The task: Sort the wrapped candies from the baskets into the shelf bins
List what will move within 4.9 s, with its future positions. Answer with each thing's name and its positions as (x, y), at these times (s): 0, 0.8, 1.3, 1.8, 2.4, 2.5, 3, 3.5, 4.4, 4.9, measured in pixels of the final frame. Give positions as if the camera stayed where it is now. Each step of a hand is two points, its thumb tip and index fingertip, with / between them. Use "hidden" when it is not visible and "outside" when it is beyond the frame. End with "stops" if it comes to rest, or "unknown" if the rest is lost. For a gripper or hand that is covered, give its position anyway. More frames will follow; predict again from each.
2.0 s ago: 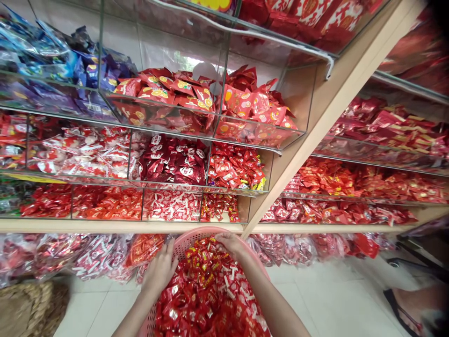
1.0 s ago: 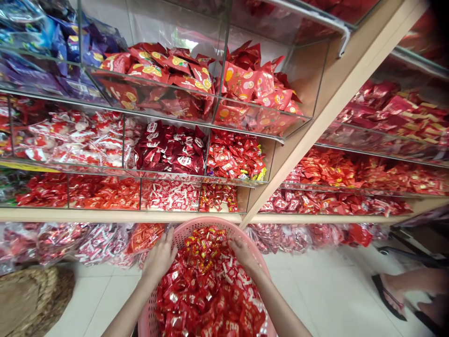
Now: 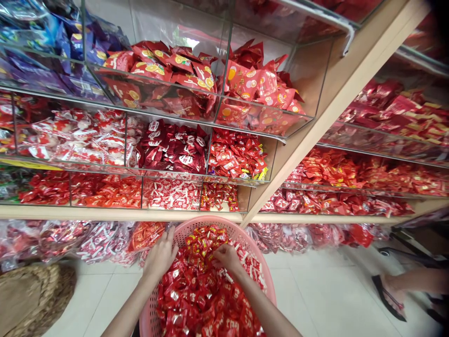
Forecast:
pink plastic basket of wrapped candies: (208, 287) (208, 284) (207, 277) (209, 279) (207, 278) (207, 278) (206, 274) (208, 290) stops
handful of red and gold wrapped candies: (212, 258) (217, 204) (209, 191) hidden hidden hidden hidden hidden hidden hidden
right hand: (212, 251)/(216, 254) (213, 205)/(213, 202) (201, 208)/(199, 194) (213, 206)/(210, 205) (203, 207)/(216, 196) (206, 206)/(215, 198) (218, 196)/(221, 192) (218, 215)/(219, 213) (220, 241)/(218, 236) (220, 240)/(218, 237)

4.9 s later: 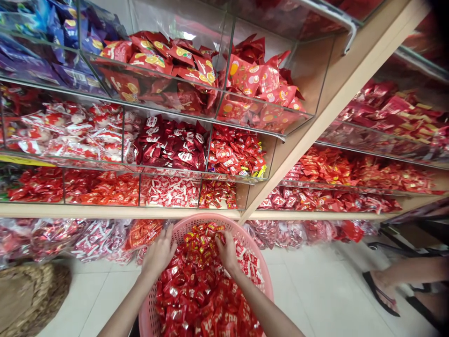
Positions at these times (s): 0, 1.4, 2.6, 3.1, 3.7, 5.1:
pink plastic basket of wrapped candies: (206, 285) (205, 284) (206, 286) (206, 282) (206, 275) (206, 274)
handful of red and gold wrapped candies: (220, 239) (230, 230) (226, 222) (210, 219) (213, 197) hidden
right hand: (218, 237)/(217, 234) (224, 223)/(227, 229) (221, 219)/(222, 224) (205, 222)/(204, 223) (206, 200)/(210, 191) (205, 196)/(208, 188)

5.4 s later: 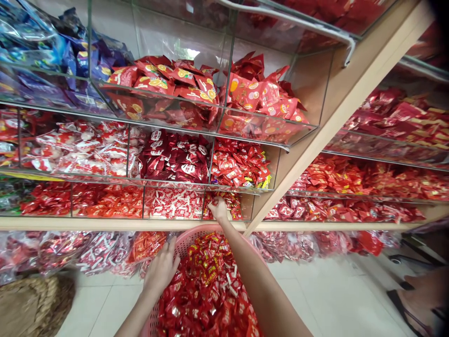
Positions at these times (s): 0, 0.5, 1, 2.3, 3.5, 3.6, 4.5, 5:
pink plastic basket of wrapped candies: (210, 294) (212, 302) (212, 307) (211, 307) (211, 304) (212, 302) (210, 297) (211, 296)
handful of red and gold wrapped candies: hidden hidden hidden (211, 258) (214, 237) (219, 216) hidden hidden
right hand: (211, 204)/(213, 199) (221, 204)/(222, 202) (221, 248)/(220, 242) (208, 264)/(206, 251) (209, 236)/(209, 234) (214, 217)/(215, 214) (208, 211)/(220, 202) (208, 213)/(219, 203)

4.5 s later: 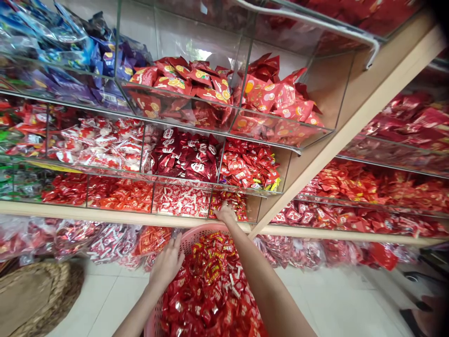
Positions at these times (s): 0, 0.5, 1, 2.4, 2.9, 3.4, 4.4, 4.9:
pink plastic basket of wrapped candies: (213, 294) (214, 293) (213, 295) (216, 300) stops
right hand: (214, 210)/(226, 202) (214, 212)/(225, 203) (220, 209)/(222, 206) (226, 236)/(226, 230) (209, 239)/(205, 231) (208, 238)/(206, 233) (210, 258)/(205, 253) (213, 246)/(213, 245)

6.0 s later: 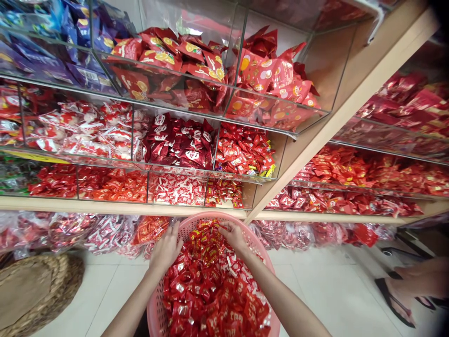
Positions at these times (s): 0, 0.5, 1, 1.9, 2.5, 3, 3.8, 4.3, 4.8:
right hand: (219, 227)/(219, 226) (216, 227)/(219, 226) (216, 230)/(217, 228) (223, 227)/(224, 221) (235, 234)/(238, 235) (235, 232)/(232, 228) (212, 223)/(213, 226) (201, 229)/(197, 230) (200, 232)/(201, 236)

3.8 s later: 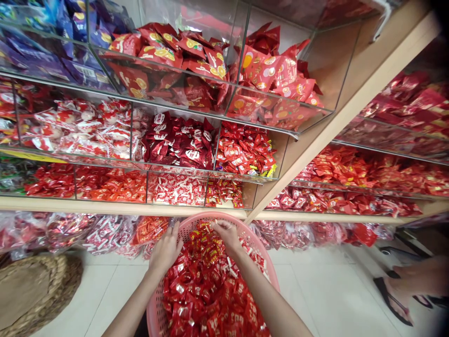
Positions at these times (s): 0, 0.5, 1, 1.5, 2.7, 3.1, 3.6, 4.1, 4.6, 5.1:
pink plastic basket of wrapped candies: (213, 283) (214, 283) (214, 281) (214, 281) (209, 271) (209, 271) (211, 273) (214, 274) (214, 277) (214, 278)
right hand: (213, 223)/(213, 227) (201, 229)/(197, 230) (200, 232)/(201, 236) (201, 233)/(201, 236) (206, 198)/(205, 190) (207, 201)/(206, 197) (207, 198)/(207, 196) (219, 185)/(218, 187) (217, 222)/(218, 228) (210, 227)/(218, 233)

